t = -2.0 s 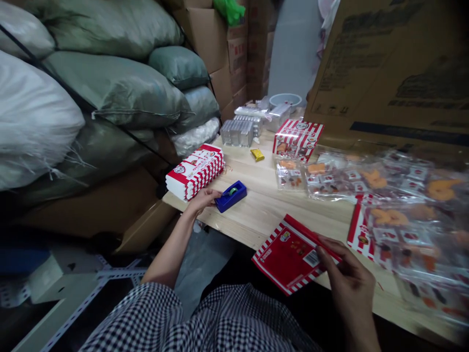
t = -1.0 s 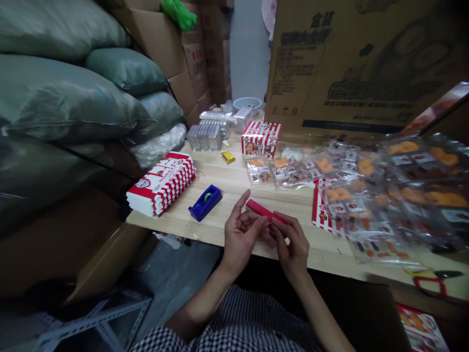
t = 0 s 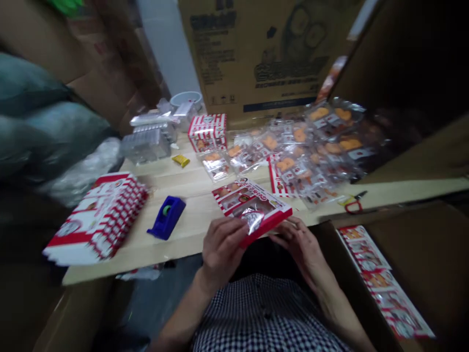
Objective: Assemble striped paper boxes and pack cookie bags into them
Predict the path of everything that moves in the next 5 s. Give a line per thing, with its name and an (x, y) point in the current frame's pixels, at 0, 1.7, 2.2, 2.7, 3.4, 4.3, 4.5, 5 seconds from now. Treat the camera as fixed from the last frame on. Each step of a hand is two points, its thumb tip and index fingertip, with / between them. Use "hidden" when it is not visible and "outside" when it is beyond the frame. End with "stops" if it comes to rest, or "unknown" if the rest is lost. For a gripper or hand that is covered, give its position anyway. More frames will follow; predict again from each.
red and white striped paper box: (251, 207) (410, 262) hidden hidden hidden hidden hidden hidden
red and white striped paper box: (92, 210) (92, 210) (98, 204) (95, 212) (244, 223) (258, 235) (249, 239) (245, 239)
left hand: (246, 240)/(251, 234) (277, 239)/(285, 229) (108, 221)/(89, 208) (70, 231)/(77, 226) (218, 230)/(208, 212) (233, 244)/(231, 223) (227, 238)/(230, 228) (227, 233)/(228, 221)

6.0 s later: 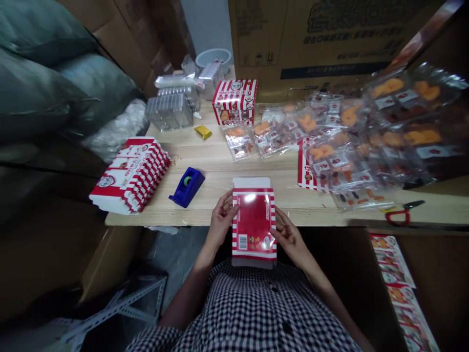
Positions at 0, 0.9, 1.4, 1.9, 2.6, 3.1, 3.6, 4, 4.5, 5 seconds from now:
red and white striped paper box: (254, 223) (252, 218) (256, 223) (255, 240) (248, 240) stops
left hand: (239, 206)/(235, 191) (234, 199)/(230, 181) (234, 198)/(234, 187) (237, 208)/(236, 209) (235, 205)/(234, 206) (234, 205)/(236, 199) (234, 208)/(237, 200) (232, 208)/(237, 200) (233, 207)/(237, 197) (236, 208)/(241, 203)
right hand: (272, 228)/(273, 205) (268, 227)/(275, 204) (271, 201)/(277, 182) (269, 209)/(269, 208) (263, 208)/(263, 205) (264, 206)/(268, 185) (263, 208)/(257, 199) (272, 203)/(267, 203) (266, 207)/(264, 190) (261, 208)/(257, 203)

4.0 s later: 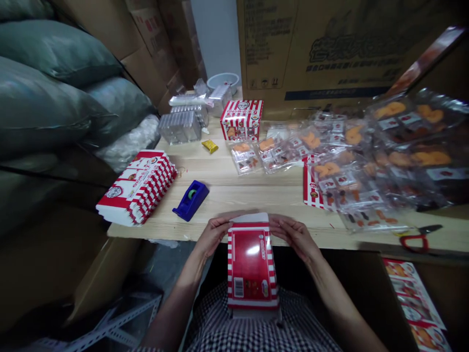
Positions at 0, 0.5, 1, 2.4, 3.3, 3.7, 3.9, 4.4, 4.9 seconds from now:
red and white striped paper box: (251, 264) (254, 263) (255, 263) (251, 268) (253, 261) (250, 253) (250, 264) (249, 260) (250, 267)
left hand: (237, 225)/(241, 216) (238, 223)/(242, 213) (241, 225)/(245, 219) (245, 226)/(248, 223) (239, 234)/(248, 223) (241, 239)/(247, 235) (248, 257)/(254, 243) (247, 257)/(253, 246) (247, 265)/(251, 257)
right hand: (278, 221)/(272, 220) (272, 226)/(269, 207) (267, 227)/(263, 220) (261, 228)/(258, 226) (274, 234)/(265, 227) (262, 242)/(255, 233) (260, 260)/(254, 249) (260, 259)/(257, 247) (260, 265)/(259, 254)

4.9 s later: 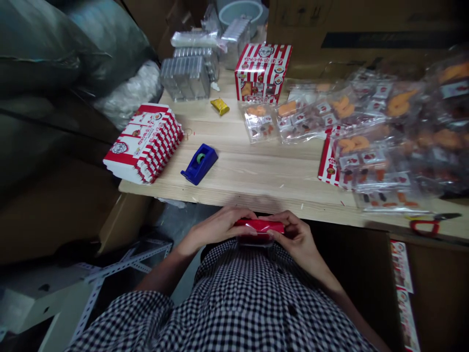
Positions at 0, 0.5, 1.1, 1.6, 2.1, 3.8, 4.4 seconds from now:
red and white striped paper box: (258, 231) (260, 230) (257, 225) (262, 223) (261, 222) hidden (264, 181)
left hand: (255, 230)/(259, 223) (257, 231)/(260, 227) (250, 221)/(255, 213) (264, 214)/(264, 211) (256, 218)/(257, 207) (181, 183)/(183, 184) (262, 181)/(235, 150)
right hand: (268, 230)/(268, 221) (268, 232)/(268, 224) (272, 220)/(272, 207) (270, 215)/(268, 211) (271, 215)/(268, 209) unknown

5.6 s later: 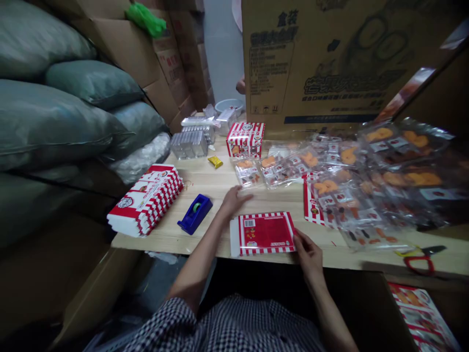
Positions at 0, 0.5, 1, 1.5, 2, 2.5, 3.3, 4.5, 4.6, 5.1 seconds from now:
red and white striped paper box: (264, 234) (263, 231) (255, 246) (258, 235) (265, 233) (266, 235) (271, 237) (263, 231) (260, 226) (269, 228)
clear plastic cookie bag: (248, 173) (255, 189) (267, 219) (187, 230) (214, 251) (219, 250) (225, 242) (238, 226) (238, 217) (268, 226)
right hand: (294, 237)/(294, 229) (292, 232)/(293, 221) (274, 217)/(274, 204) (259, 257)/(251, 214) (265, 255)/(249, 218) (265, 258)/(249, 221) (266, 258)/(251, 226) (256, 249)/(250, 215) (253, 242)/(257, 207) (284, 232)/(296, 208)

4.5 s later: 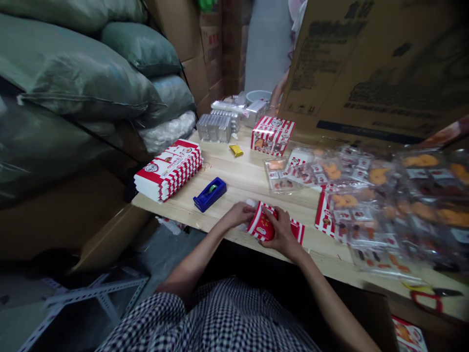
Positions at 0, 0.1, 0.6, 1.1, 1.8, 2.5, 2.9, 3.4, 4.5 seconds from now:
red and white striped paper box: (274, 225) (274, 219) (289, 222) (283, 216) (282, 216) (282, 211) (272, 234) (259, 269) (257, 268)
clear plastic cookie bag: (251, 214) (254, 206) (286, 220) (281, 217) (280, 213) hidden hidden hidden hidden
left hand: (258, 216)/(259, 215) (256, 205)/(254, 198) (276, 228)/(279, 200) (268, 206)/(270, 195) (263, 200)/(270, 196) (267, 199)/(270, 191) (265, 200)/(267, 191) (251, 227)/(255, 224) (257, 231)/(261, 233)
right hand: (262, 240)/(263, 207) (261, 232)/(273, 201) (302, 230)/(318, 211) (301, 222)/(296, 211) (300, 216)/(297, 213) (301, 212)/(300, 206) (294, 213)/(289, 206) (282, 238)/(278, 231) (272, 234)/(268, 237)

